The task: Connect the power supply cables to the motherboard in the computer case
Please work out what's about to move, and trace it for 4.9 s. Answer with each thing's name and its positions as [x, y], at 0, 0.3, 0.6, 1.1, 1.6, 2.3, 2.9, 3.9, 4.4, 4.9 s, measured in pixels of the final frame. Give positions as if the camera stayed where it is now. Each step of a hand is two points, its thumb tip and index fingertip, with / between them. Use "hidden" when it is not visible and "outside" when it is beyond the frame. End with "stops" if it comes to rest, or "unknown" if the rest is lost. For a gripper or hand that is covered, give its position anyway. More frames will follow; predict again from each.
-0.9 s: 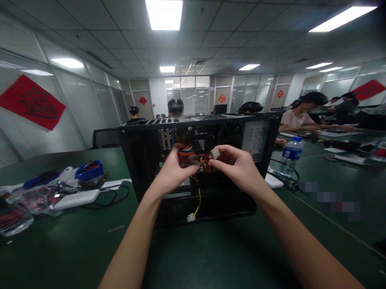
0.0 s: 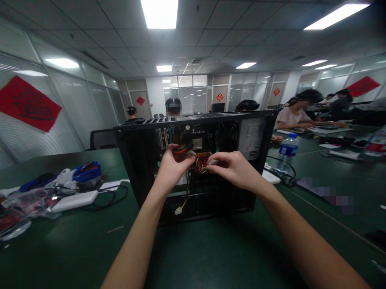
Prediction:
multicolored power supply cables: [192, 155] [195, 157] [195, 157] [190, 159] [191, 169] [191, 167] [203, 164] [206, 157] [213, 156] [210, 157]
left hand: [196, 157]/[182, 148] [200, 165]/[191, 153] [195, 156]/[188, 154] [184, 149]/[183, 158] [178, 173]/[183, 180] [180, 174]/[186, 184] [205, 163]/[202, 176] [174, 141]/[182, 142] [182, 141]/[191, 139] [203, 151]/[213, 149]
right hand: [207, 167]/[208, 168] [203, 178]/[199, 160] [198, 181]/[195, 170] [194, 196]/[193, 187] [335, 175]/[319, 184] [208, 169]/[201, 151] [203, 150]/[191, 135] [222, 136]/[221, 134] [235, 132]/[225, 133] [213, 148]/[210, 139]

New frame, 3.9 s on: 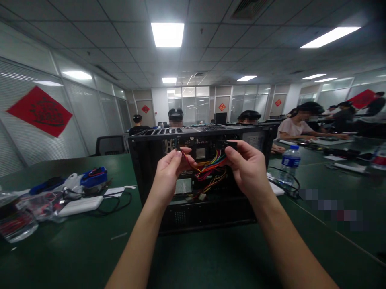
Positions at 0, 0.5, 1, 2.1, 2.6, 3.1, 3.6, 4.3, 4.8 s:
multicolored power supply cables: [211, 166] [218, 165] [215, 167] [196, 167] [196, 180] [198, 181] [199, 179] [199, 182] [201, 184]
left hand: [182, 150]/[189, 151] [190, 151]/[197, 149] [208, 161]/[217, 159] [187, 160]/[192, 162] [190, 174]/[193, 180] [193, 172]/[195, 176] [194, 168]/[196, 172] [196, 178]/[197, 183] [197, 180]/[197, 186]
right hand: [226, 148]/[224, 146] [237, 145]/[228, 145] [218, 158]/[215, 150] [197, 160]/[195, 157] [201, 175]/[201, 174] [200, 171]/[202, 173] [208, 169]/[209, 168] [203, 172]/[203, 176] [204, 176]/[208, 181]

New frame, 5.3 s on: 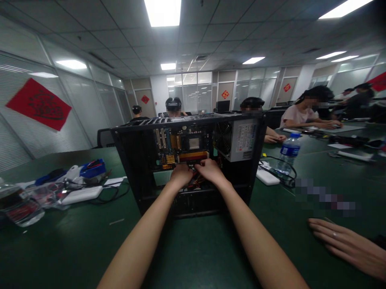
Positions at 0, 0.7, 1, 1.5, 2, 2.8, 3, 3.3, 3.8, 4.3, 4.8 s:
right hand: [197, 166]/[200, 171] [198, 168]/[198, 169] [198, 169]/[198, 169] [198, 168]/[198, 168] [197, 165]/[196, 168] [197, 165]/[197, 171] [200, 167]/[198, 171] [203, 168]/[199, 170] stops

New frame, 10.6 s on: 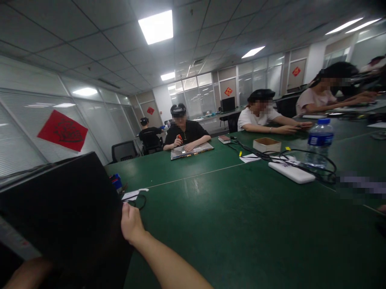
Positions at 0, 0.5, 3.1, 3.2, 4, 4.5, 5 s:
black computer case: [63, 225] [73, 218] [54, 208] [57, 206] [116, 167] [189, 170] [194, 174]
right hand: [127, 202]/[117, 213] [126, 202]/[117, 213] [118, 194]/[138, 170] [122, 191]/[139, 170] [202, 130]/[199, 124] [265, 132]/[254, 128] [255, 146]/[250, 142]

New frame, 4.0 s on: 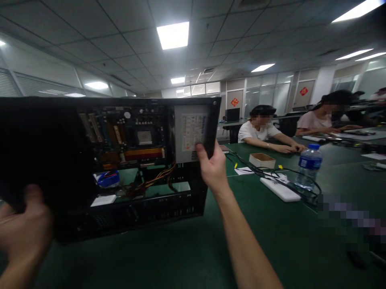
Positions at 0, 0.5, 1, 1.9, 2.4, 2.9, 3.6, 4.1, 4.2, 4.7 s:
black computer case: [124, 165] [183, 175] [188, 178] [182, 180] stops
multicolored power supply cables: [144, 185] [144, 185] [144, 185] [144, 185] [197, 190] [196, 184] [193, 185] [203, 175] [172, 183] [186, 180]
right hand: [198, 143]/[197, 136] [251, 152]/[245, 145] [244, 162]/[241, 156] [223, 182]/[225, 178] [207, 201]/[207, 195] [208, 200]/[209, 200] unknown

